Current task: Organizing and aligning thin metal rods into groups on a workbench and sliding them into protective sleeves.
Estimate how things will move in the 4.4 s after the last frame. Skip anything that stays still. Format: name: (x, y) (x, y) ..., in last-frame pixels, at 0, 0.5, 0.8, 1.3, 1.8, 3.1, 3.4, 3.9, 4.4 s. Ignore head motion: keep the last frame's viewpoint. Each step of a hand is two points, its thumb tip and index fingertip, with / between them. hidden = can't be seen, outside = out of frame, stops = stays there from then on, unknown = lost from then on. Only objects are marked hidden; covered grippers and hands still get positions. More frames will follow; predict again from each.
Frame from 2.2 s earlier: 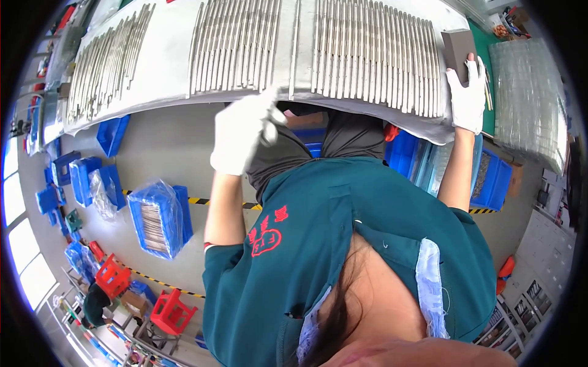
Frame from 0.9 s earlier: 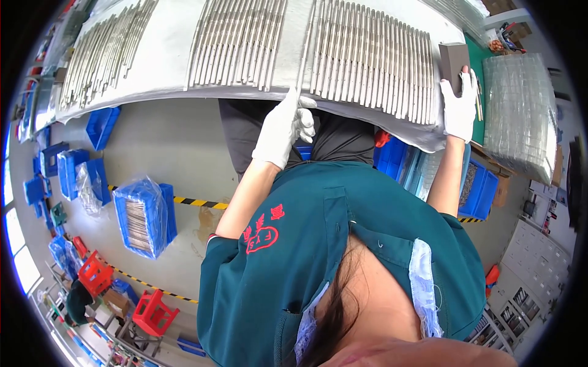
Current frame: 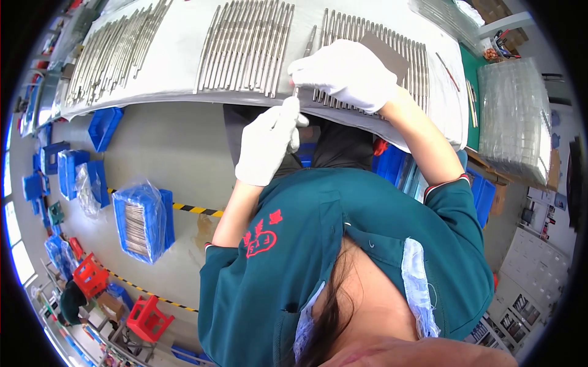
gray-brown sanding block: (387, 57) (387, 57) (387, 57) (387, 57) (376, 59) (318, 60) (332, 59) (306, 65) (328, 57)
single thin metal rod: (303, 64) (314, 51) (303, 73) (298, 80) (293, 91) (301, 96) (305, 89) (300, 100) (304, 95)
left hand: (293, 106)/(301, 122) (298, 94)/(307, 95) (288, 94)/(293, 133) (279, 101)/(300, 109) (279, 106)/(300, 99) (288, 112)/(307, 106) stops
right hand: (316, 78)/(294, 73) (320, 47)/(303, 46) (312, 60)/(298, 64) (309, 69)/(297, 70) (384, 87)/(385, 49) (355, 83)/(332, 68) (371, 82)/(348, 63) (347, 88)/(320, 73) (357, 80)/(334, 63)

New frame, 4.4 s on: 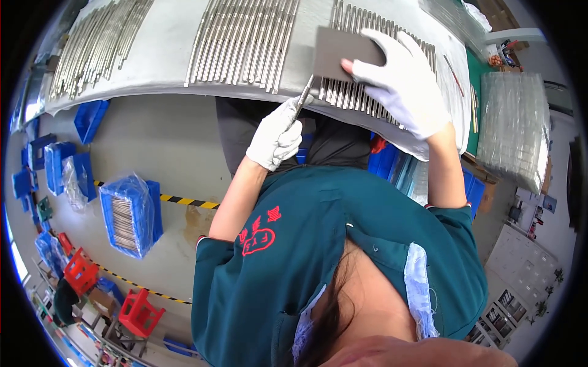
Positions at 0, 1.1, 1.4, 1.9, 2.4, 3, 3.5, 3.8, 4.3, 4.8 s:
gray-brown sanding block: (347, 56) (339, 48) (447, 56) (466, 45) (462, 55) (472, 78) (473, 73) (470, 69) (472, 67) (461, 53)
single thin metal rod: (307, 88) (306, 83) (296, 80) (253, 124) (308, 53) hidden hidden hidden hidden hidden
wide row of metal rods: (369, 78) (369, 78) (369, 78) (369, 78) (369, 78) (374, 69) (383, 75) stops
left hand: (291, 105)/(310, 101) (289, 107)/(299, 98) (283, 114)/(294, 116) (283, 71)/(289, 53) (318, 33)/(326, 19) (410, 98)/(420, 76) (361, 74)/(374, 39) (390, 90)/(398, 54) (341, 63)/(343, 29) (292, 27)/outside
right hand: (366, 79)/(345, 59) (346, 63)/(326, 46) (443, 90)/(431, 51) (450, 49)/(460, 44) (448, 51)/(467, 41) (481, 79)/(469, 64) (460, 66)/(472, 56) (453, 63)/(465, 51) (456, 68)/(474, 51) (445, 62)/(462, 54)

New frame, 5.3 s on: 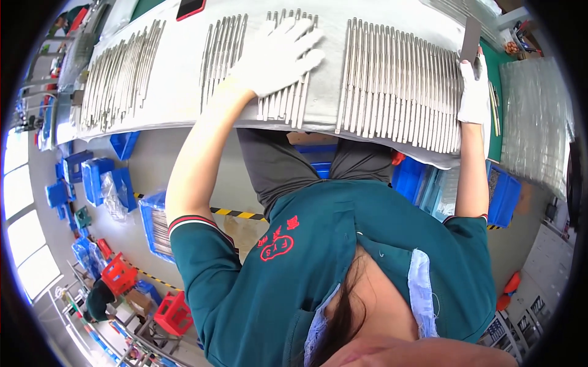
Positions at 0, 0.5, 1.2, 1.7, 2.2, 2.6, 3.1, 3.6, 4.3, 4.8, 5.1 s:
gray-brown sanding block: (470, 40) (471, 42) (467, 41) (466, 36) (456, 41) (454, 38) (448, 35) (445, 33) (449, 35) (483, 45) (478, 44)
wide row of metal rods: (401, 86) (401, 86) (360, 77) (358, 73) (363, 74) (363, 71) (363, 71) (360, 71) (360, 76) stops
narrow row of metal rods: (253, 69) (228, 74) (280, 68) (277, 68) (279, 73) (279, 73) (279, 73) (279, 73) (279, 73) (278, 66) (276, 68)
left hand: (310, 55)/(312, 28) (251, 44)/(251, 20) (234, 36)/(248, 14) (302, 13)/(299, 1) (322, 22)/(315, 18) (333, 17)/(327, 14) (346, 23)/(338, 21) (362, 25)/(356, 19) (354, 34)/(345, 21) (339, 151)/(327, 89) (363, 145)/(361, 89)
right hand: (461, 57)/(475, 47) (462, 60)/(475, 49) (460, 59)/(472, 47) (461, 57)/(471, 43) (449, 58)/(463, 44) (447, 54)/(462, 41) (441, 54)/(458, 38) (439, 52)/(457, 37) (441, 53)/(458, 38) (467, 59)/(488, 53) (464, 59)/(485, 51)

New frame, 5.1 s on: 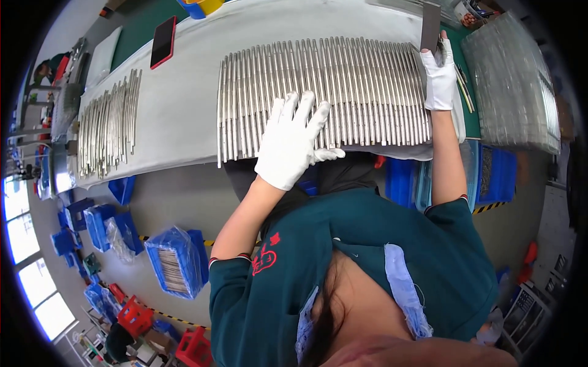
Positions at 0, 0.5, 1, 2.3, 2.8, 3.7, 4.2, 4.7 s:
gray-brown sanding block: (430, 27) (419, 26) (419, 27) (401, 34) (378, 40) (445, 31) (437, 28) (426, 29)
left hand: (338, 156)/(325, 103) (239, 115)/(218, 105) (292, 152)/(258, 112) (325, 136)/(309, 94) (237, 105)/(218, 90) (184, 107)/(187, 92) (262, 156)/(230, 123) (276, 159)/(244, 122)
right hand: (420, 47)/(440, 32) (412, 47)/(432, 29) (413, 48)/(431, 30) (399, 57)/(413, 31) (388, 67)/(380, 49) (466, 62)/(449, 35) (449, 48)/(437, 35) (431, 47)/(433, 36)

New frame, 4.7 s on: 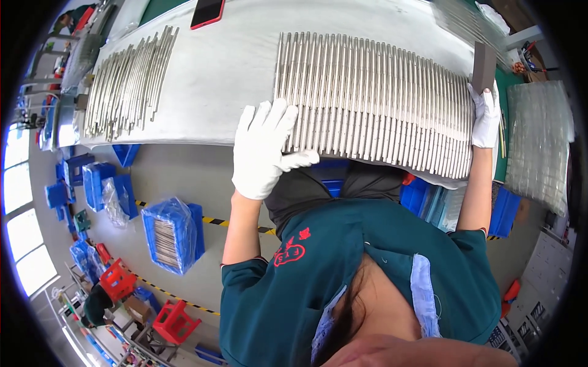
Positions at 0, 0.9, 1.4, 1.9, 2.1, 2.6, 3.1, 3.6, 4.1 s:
wide row of metal rods: (377, 99) (376, 99) (403, 106) stops
narrow row of metal rods: (294, 90) (289, 82) (264, 83) (247, 85) stops
left hand: (318, 160)/(291, 112) (324, 171)/(298, 122) (305, 164)/(274, 118) (330, 176)/(313, 123) (320, 171)/(297, 119) (340, 180)/(323, 124) (357, 180)/(343, 124) (334, 168)/(311, 113) (361, 178)/(349, 121)
right hand: (485, 87)/(487, 75) (487, 87)/(487, 75) (484, 85)/(487, 73) (483, 85)/(485, 72) (482, 84)/(485, 72) (485, 86)/(500, 78) unknown

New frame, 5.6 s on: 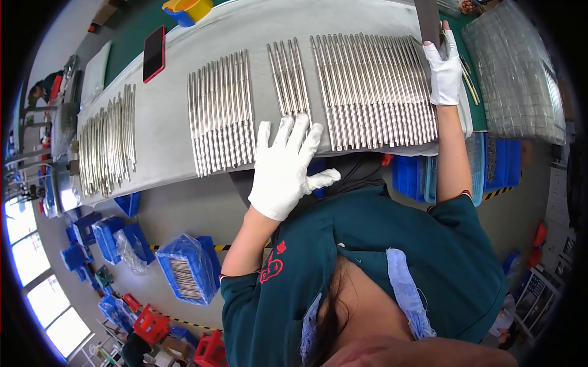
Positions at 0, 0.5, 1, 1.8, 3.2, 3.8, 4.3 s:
gray-brown sanding block: hidden (428, 24) (426, 27) (448, 29) (433, 35) (389, 70) (380, 67)
narrow row of metal rods: (221, 112) (221, 112) (221, 112) (221, 112) (250, 103) (262, 102) (262, 102)
left hand: (335, 176)/(316, 125) (318, 176)/(297, 125) (362, 175)/(365, 123) (358, 175)/(354, 121) (364, 164)/(356, 114) (373, 146)/(377, 106) (375, 147)/(379, 106)

